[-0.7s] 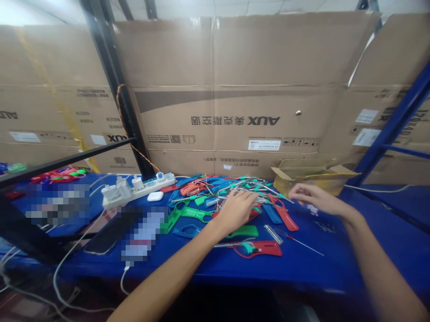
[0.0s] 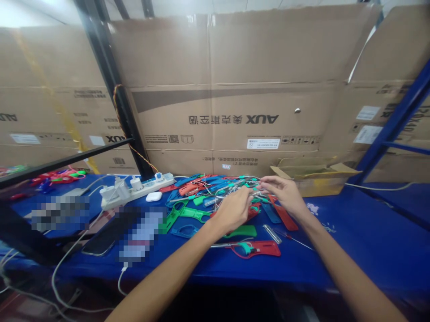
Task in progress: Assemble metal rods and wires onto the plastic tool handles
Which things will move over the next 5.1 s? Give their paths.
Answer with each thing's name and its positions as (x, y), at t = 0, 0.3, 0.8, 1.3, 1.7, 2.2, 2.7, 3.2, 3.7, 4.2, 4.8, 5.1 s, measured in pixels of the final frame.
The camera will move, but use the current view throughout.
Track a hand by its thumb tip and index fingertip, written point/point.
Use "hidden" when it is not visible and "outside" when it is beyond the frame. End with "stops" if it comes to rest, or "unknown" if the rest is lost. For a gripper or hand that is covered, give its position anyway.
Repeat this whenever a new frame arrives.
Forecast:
small white igniter part: hidden hidden hidden (255, 192) (255, 192) (258, 190) (259, 189) (272, 225) (261, 243) (259, 243) stops
left hand: (252, 197)/(254, 196) (251, 197)/(254, 195) (250, 196)/(254, 193) (247, 197)/(251, 194) (243, 198)/(251, 191) (247, 195)/(254, 186) (253, 193)/(260, 186) (249, 225)/(250, 229) (248, 240)/(250, 244) (251, 242)/(253, 247) stops
right hand: (261, 184)/(258, 183) (261, 186)/(260, 187) (260, 187)/(257, 188) (260, 190)/(258, 193) (260, 191)/(258, 193) (264, 188)/(258, 187) (258, 193)/(251, 184) (272, 229)/(269, 224) (264, 247)/(256, 243) stops

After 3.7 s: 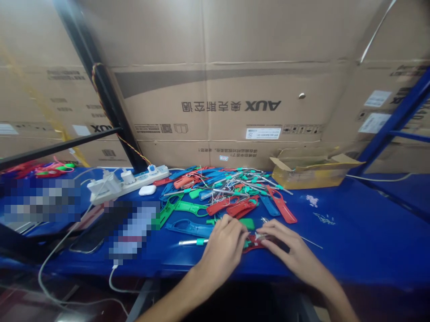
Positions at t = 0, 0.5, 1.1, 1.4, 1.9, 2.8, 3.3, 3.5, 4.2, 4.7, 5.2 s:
left hand: (245, 233)/(247, 238) (248, 236)/(250, 241) (248, 236)/(250, 241) (248, 235)/(250, 241) (249, 236)/(250, 242) (248, 236)/(250, 243) (252, 239)/(252, 241) (252, 240)/(252, 242) (243, 261)/(247, 240) (242, 255)/(243, 245) (241, 254)/(240, 246)

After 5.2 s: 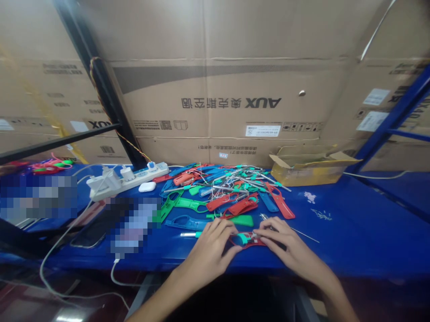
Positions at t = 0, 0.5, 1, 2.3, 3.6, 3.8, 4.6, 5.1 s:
red handle cover half: (218, 202) (218, 202) (218, 202) (218, 202) (220, 203) (226, 206) (262, 221) (251, 234)
left hand: (240, 248)/(239, 240) (240, 248)/(240, 239) (240, 247)/(240, 238) (240, 247)/(240, 236) (220, 223)/(220, 213) (218, 226)/(225, 212) (224, 235)/(230, 219) (226, 233)/(230, 228)
right hand: (261, 239)/(251, 233) (262, 240)/(251, 235) (263, 241)/(252, 236) (259, 250)/(244, 233) (265, 231)/(255, 226) (269, 230)/(259, 228) (270, 231)/(262, 213) (265, 242)/(256, 230)

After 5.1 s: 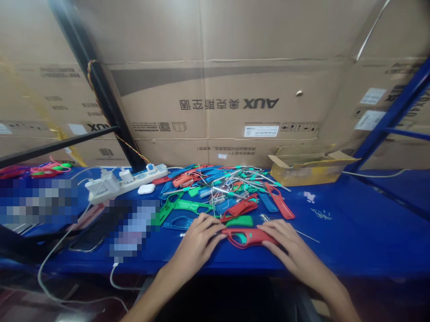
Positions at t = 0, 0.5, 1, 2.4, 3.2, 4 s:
red handle half with metal rod: (251, 241) (250, 241) (250, 241) (239, 233) (240, 230) (241, 236)
red handle cover half: (251, 235) (250, 237) (250, 237) (239, 230) (240, 228) (241, 233)
small green collar: hidden hidden hidden hidden (196, 226) (221, 233)
left hand: (226, 234)/(230, 229) (226, 236)/(228, 233) (226, 235)/(228, 234) (223, 231)/(227, 226) (197, 224)/(198, 223) (219, 232)/(218, 233)
right hand: (265, 243)/(256, 230) (264, 243)/(255, 234) (262, 243)/(254, 233) (242, 232)/(237, 226) (245, 231)/(241, 225) (243, 236)/(239, 231)

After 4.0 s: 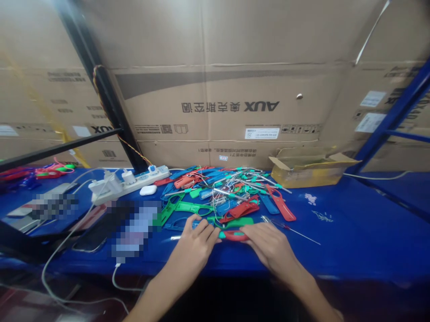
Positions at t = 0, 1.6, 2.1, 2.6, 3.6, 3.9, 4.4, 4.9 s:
red handle half with metal rod: (242, 238) (240, 248) stops
red handle cover half: (242, 235) (240, 246) stops
tiny screw: hidden hidden hidden (315, 215) (277, 222) (260, 236) stops
left hand: (220, 233)/(219, 235) (230, 255)/(237, 233) (242, 256)/(242, 246) stops

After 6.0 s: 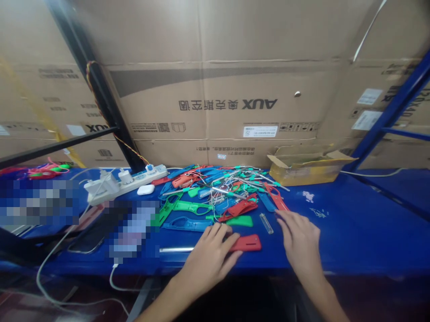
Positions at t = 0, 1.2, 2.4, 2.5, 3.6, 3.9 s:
thin red-handled screwdriver: (281, 221) (263, 229) stops
right hand: (283, 220)/(276, 213) (270, 228)/(275, 214) (267, 228)/(269, 215) (266, 229)/(267, 215) (268, 228)/(270, 212) (266, 229)/(273, 213)

